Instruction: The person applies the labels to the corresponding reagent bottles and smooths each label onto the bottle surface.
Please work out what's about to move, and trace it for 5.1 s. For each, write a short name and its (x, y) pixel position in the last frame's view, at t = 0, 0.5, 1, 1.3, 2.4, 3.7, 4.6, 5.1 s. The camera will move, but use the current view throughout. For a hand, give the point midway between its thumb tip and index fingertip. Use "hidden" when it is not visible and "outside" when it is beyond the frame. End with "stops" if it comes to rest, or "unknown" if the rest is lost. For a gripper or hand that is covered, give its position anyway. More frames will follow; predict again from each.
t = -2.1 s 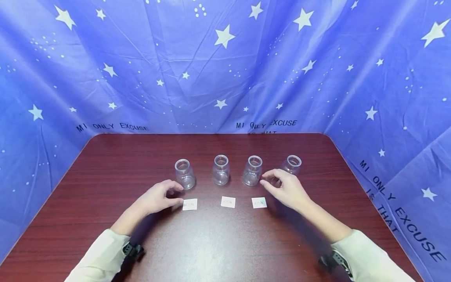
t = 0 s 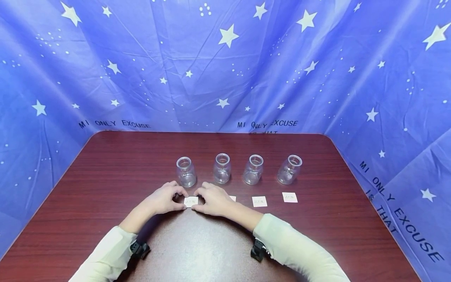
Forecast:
white label sticker with red border: (191, 201) (194, 199) (198, 196) (199, 196) (200, 194) (204, 193) stops
left hand: (188, 205) (187, 201) (191, 202) (193, 203) (202, 199) (205, 198) stops
right hand: (196, 204) (199, 203) (203, 201) (204, 199) (205, 199) (208, 201) stops

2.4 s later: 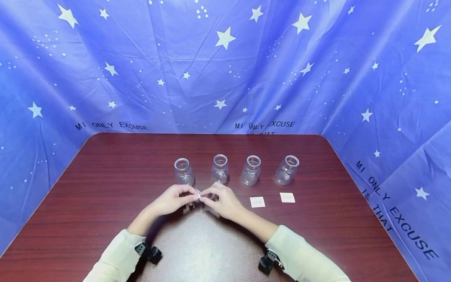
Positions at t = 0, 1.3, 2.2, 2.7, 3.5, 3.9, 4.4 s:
white label sticker with red border: (198, 195) (202, 194) (204, 194) (203, 193) (205, 194) (209, 192) (217, 189)
right hand: (203, 199) (206, 202) (208, 201) (207, 200) (211, 198) (218, 195) (228, 190)

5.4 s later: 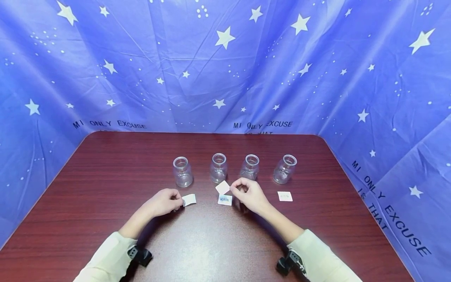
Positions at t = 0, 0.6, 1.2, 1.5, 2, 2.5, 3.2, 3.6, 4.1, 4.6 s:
white label sticker with red border: (223, 188) (221, 187) (218, 188) (218, 188) (219, 187) (219, 188) (211, 189) (203, 189) (194, 187) (188, 186)
left hand: (182, 205) (199, 191) (217, 191) (220, 190) (218, 191) (215, 191) (207, 192) (199, 192) (191, 192) (185, 190)
right hand: (234, 190) (232, 189) (226, 190) (223, 192) (221, 194) (229, 187) (220, 190) (212, 190) (202, 188) (197, 186)

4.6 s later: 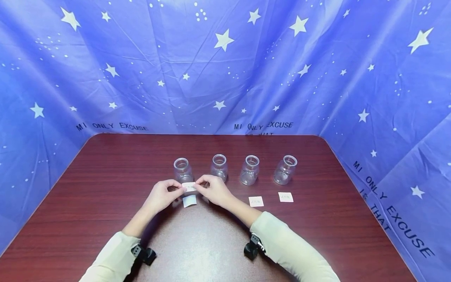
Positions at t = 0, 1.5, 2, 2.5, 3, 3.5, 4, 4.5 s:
left hand: (186, 191) (180, 186) (180, 186) (180, 187) (177, 177) stops
right hand: (197, 187) (192, 182) (192, 178) stops

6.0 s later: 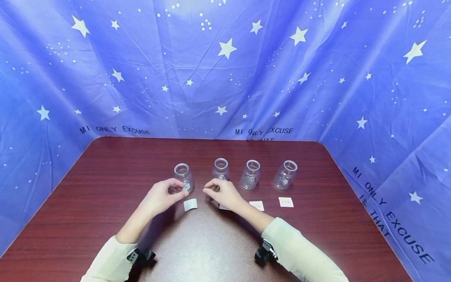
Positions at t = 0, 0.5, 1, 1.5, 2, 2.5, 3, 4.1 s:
white label sticker with red border: (223, 207) (223, 207) (223, 207) (228, 204) (227, 204) (227, 204) (227, 204) (229, 198)
left hand: (188, 192) (212, 200) (222, 204) stops
right hand: (207, 190) (223, 196) (234, 204) (236, 208) (235, 208) (235, 208) (235, 208) (238, 202)

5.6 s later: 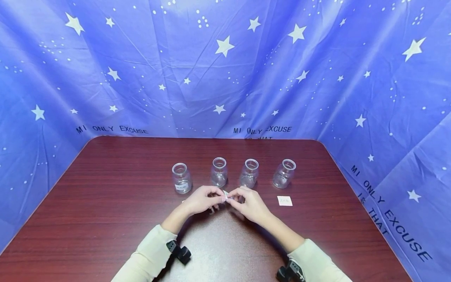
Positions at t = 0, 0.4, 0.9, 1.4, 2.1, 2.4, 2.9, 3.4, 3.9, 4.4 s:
white label sticker with red border: (226, 196) (227, 197) (227, 197) (227, 196) (230, 194) (232, 191) (235, 188) stops
left hand: (228, 202) (229, 201) (229, 201) (229, 200) (226, 201) (225, 201) (223, 200) (223, 200) (222, 203) (218, 207)
right hand: (230, 201) (230, 201) (230, 201) (231, 200) (237, 195) (241, 192) (245, 189) (248, 187) stops

